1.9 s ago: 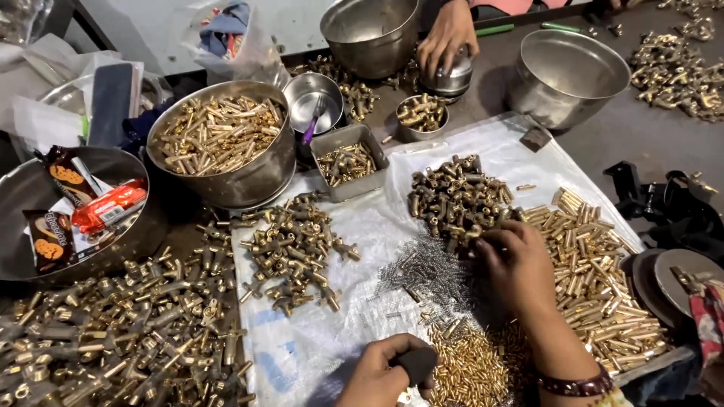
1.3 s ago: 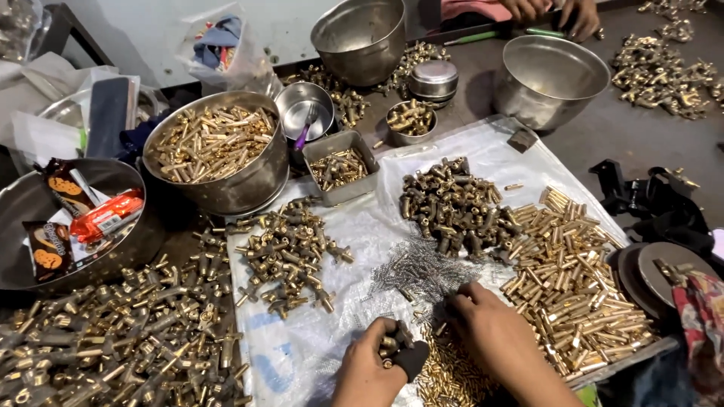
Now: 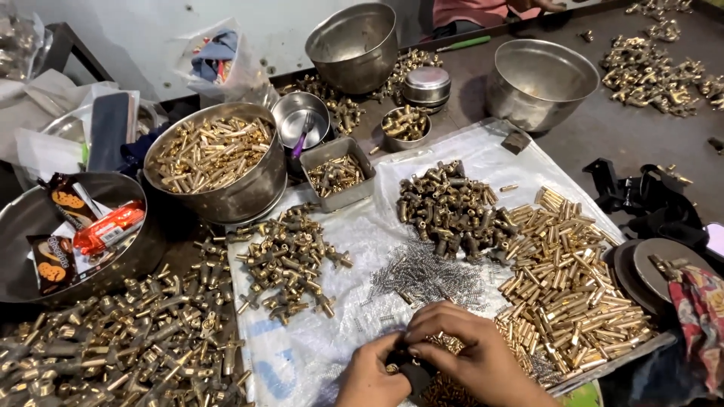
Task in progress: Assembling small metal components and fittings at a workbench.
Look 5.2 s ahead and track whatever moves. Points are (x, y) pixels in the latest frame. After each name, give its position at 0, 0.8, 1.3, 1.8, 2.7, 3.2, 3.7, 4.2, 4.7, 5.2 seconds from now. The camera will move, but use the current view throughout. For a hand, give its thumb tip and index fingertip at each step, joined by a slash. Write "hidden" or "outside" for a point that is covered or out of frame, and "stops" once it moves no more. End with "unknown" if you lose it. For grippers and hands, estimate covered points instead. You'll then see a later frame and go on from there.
bunch of dark brass fittings: (400, 357) (406, 366) (396, 344) (394, 350) (408, 358) (413, 388) (389, 372) (391, 371) (397, 380) (388, 375)
left hand: (417, 370)/(417, 344) (427, 380)/(430, 366) (419, 349)/(425, 344) (421, 355)/(419, 350) (428, 369)/(427, 351) (420, 372)/(433, 370) (398, 335)/(413, 348) (392, 342)/(406, 344) (402, 353)/(418, 358) (381, 329)/(404, 343)
right hand: (413, 355)/(410, 343) (419, 363)/(426, 355) (504, 287)/(519, 269) (501, 297)/(501, 281) (442, 333)/(433, 322) (427, 366)/(421, 353) (441, 331)/(435, 313) (417, 342)/(415, 328) (416, 326)/(418, 309) (410, 359)/(410, 346)

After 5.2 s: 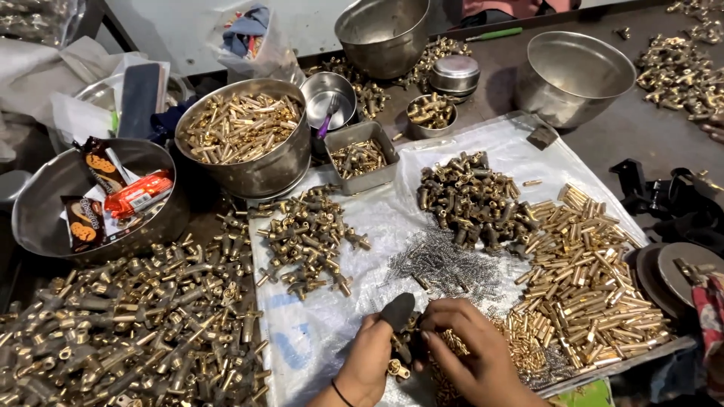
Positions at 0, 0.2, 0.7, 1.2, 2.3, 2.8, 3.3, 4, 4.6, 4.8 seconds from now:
bunch of dark brass fittings: (404, 350) (403, 351) (405, 356) (410, 363) hidden (414, 323) (414, 325) (417, 343) (436, 355) (427, 343)
left hand: (400, 306)/(422, 322) (400, 309)/(421, 318) (411, 310)/(424, 326) (423, 324)/(435, 342) (431, 341)/(427, 339) (442, 338)/(425, 294) (431, 336)/(427, 320) (433, 349)/(429, 337) (440, 364)/(443, 354) (440, 359)/(441, 346)
right hand: (429, 336)/(429, 324) (427, 336)/(428, 322) (431, 346)/(432, 333) (438, 353)/(444, 343) (499, 236)/(501, 219) (464, 292)/(462, 269) (498, 282)/(502, 273) (434, 337)/(440, 327) (422, 289)/(427, 274) (440, 298)/(430, 278)

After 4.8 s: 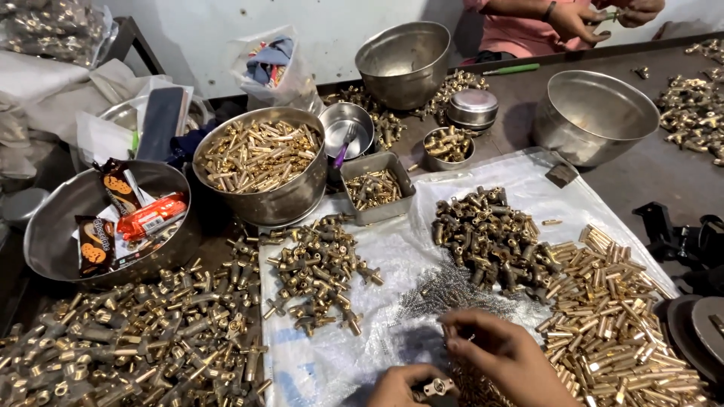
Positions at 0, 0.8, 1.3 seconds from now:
bunch of dark brass fittings: (436, 388) (433, 390) (413, 381)
left hand: (449, 406)/(450, 392) (431, 406)/(439, 383) (417, 341)/(426, 369)
right hand: (452, 343)/(442, 319) (454, 386)/(451, 381) (468, 348)/(457, 330)

